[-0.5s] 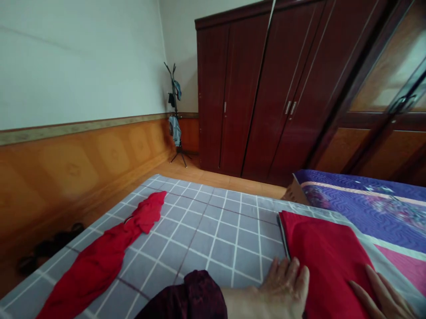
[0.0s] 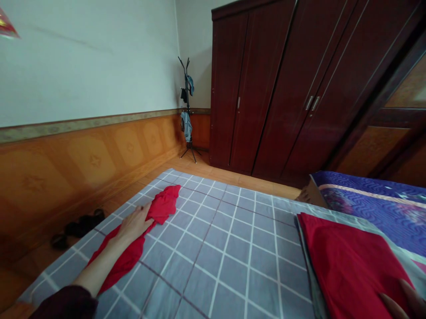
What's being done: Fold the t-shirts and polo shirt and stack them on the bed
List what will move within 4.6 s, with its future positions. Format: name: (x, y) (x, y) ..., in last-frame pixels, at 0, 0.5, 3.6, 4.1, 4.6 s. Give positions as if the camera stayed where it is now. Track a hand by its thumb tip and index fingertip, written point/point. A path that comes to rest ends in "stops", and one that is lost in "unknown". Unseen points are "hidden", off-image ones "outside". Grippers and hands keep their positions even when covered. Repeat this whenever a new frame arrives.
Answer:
red t-shirt with cartoon eyes: (136, 234) (223, 256) (250, 144) (232, 209) (219, 258)
left hand: (152, 216)/(154, 204) (222, 284)/(231, 238) (165, 75)/(172, 81) unknown

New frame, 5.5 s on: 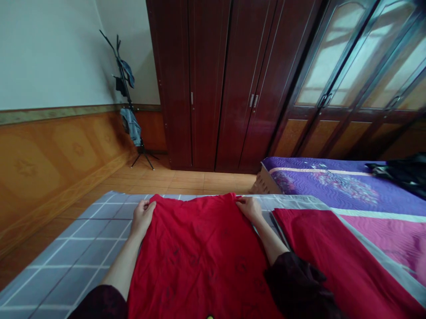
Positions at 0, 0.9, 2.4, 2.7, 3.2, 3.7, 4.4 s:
red t-shirt with cartoon eyes: (200, 270) (201, 271) (207, 274) (206, 274) (207, 273) (206, 276) (208, 299)
left hand: (156, 201)/(154, 204) (158, 205)/(154, 196) (155, 204)/(154, 195) (154, 208)/(158, 197) (153, 201)/(154, 199) (158, 196)/(155, 196) outside
right hand: (237, 201)/(237, 202) (239, 203)/(239, 206) (248, 195)/(249, 198) (252, 195)/(251, 194) (255, 191)/(254, 189) (251, 196)/(251, 195) (256, 226)/(256, 216)

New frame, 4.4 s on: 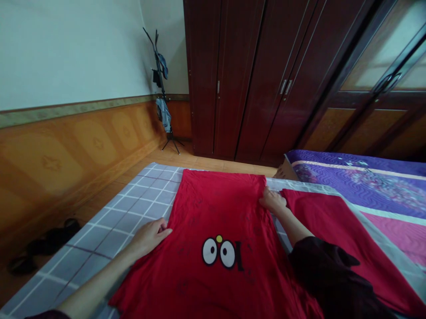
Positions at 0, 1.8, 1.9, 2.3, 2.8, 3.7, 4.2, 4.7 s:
red t-shirt with cartoon eyes: (220, 232) (219, 241) (220, 242) (219, 235) (219, 234) (219, 231) (219, 238) (219, 241)
left hand: (170, 229)/(165, 233) (131, 297)/(138, 287) (136, 274)/(140, 263) (129, 261)/(124, 268) (187, 209)/(185, 195) (190, 177)/(187, 170) (151, 230)/(150, 214) (131, 284)/(140, 257)

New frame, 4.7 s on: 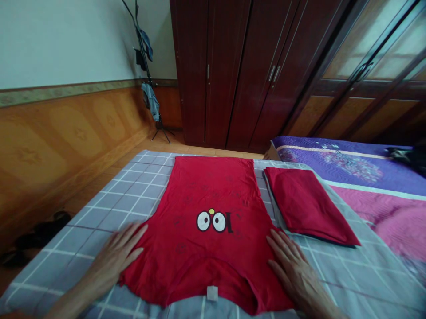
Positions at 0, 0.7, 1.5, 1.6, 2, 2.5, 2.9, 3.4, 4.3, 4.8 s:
left hand: (137, 249)/(142, 229) (283, 318)/(272, 306) outside/(274, 310) outside/(276, 308) outside/(275, 309) outside/(275, 308) (278, 311)/(275, 305) (283, 317)/(280, 305) (243, 281)/(257, 278) (262, 300)/(257, 302)
right hand: (274, 260)/(270, 238) (292, 240)/(296, 250) (278, 237)/(281, 242) (282, 237)/(283, 242) (283, 244)/(281, 249) unknown

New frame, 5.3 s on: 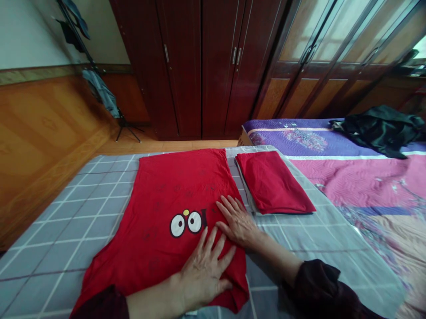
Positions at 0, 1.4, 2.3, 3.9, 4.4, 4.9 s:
red t-shirt with cartoon eyes: (185, 213) (190, 206) stops
left hand: (232, 285)/(236, 248) (120, 250)/(122, 242) (137, 234)/(143, 220) (164, 287)/(174, 275) (193, 241)/(202, 230) unknown
right hand: (220, 220)/(219, 200) outside/(127, 301) (177, 246)/(169, 245) (203, 268)/(186, 258) (132, 209)/(129, 192) (147, 172)/(150, 160)

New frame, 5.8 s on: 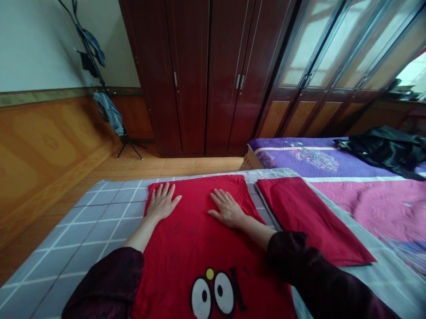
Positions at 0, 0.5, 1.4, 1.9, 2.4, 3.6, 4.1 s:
red t-shirt with cartoon eyes: (203, 241) (203, 241) (203, 241) (205, 253) (203, 215) (200, 249) (202, 249)
left hand: (179, 197)/(173, 186) (189, 219)/(186, 201) outside outside (171, 183)/(172, 189) (180, 306)/(185, 264) (163, 209)/(163, 210)
right hand: (211, 211)/(213, 195) (224, 232)/(227, 208) outside outside (228, 178)/(230, 183) (228, 298)/(220, 261) (235, 203)/(239, 207)

